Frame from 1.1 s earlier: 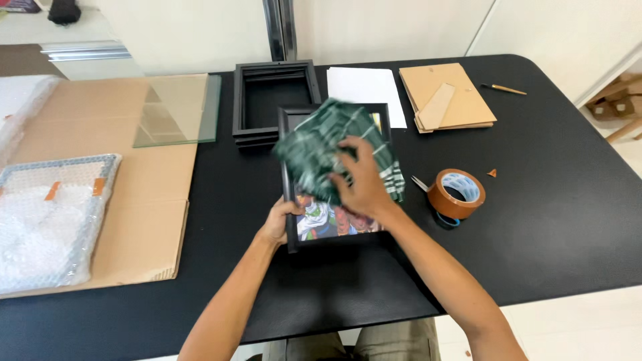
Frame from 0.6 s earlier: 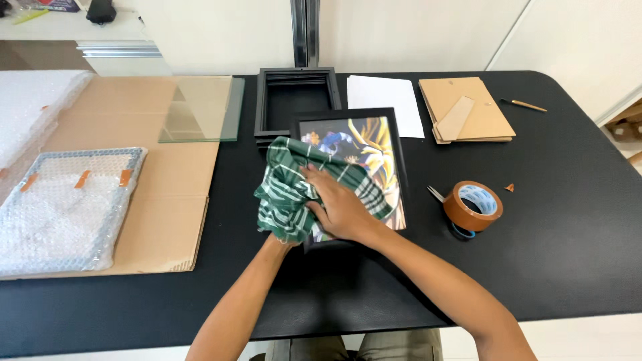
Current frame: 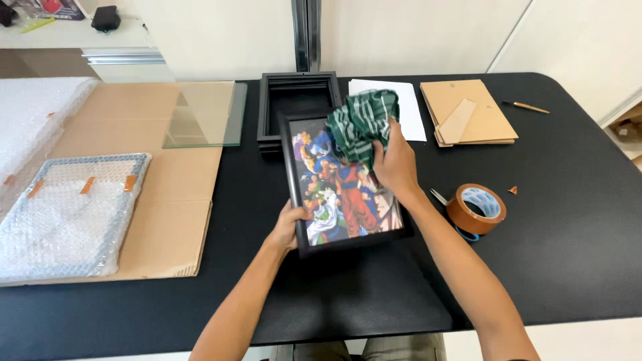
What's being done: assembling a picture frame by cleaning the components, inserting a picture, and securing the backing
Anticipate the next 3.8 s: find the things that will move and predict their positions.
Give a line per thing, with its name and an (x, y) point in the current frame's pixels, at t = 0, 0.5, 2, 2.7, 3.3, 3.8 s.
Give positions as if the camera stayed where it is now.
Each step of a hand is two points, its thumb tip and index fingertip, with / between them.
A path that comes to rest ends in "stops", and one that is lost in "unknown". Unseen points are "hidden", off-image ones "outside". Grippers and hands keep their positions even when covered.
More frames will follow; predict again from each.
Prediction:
black picture frame with anime print: (343, 179) (339, 174) (323, 154) (359, 196) (351, 195) (340, 201)
green plaid cloth: (362, 125) (314, 143) (441, 164) stops
left hand: (310, 217)/(308, 198) (311, 209)/(309, 192) (314, 217)/(319, 205) (329, 241)/(352, 218) (323, 244)/(342, 213) (332, 261)/(337, 216)
right hand: (377, 140)/(385, 120) (323, 165)/(318, 141) (361, 177)/(360, 164) (408, 155)/(367, 160) (421, 158)/(379, 165) (384, 181)/(386, 178)

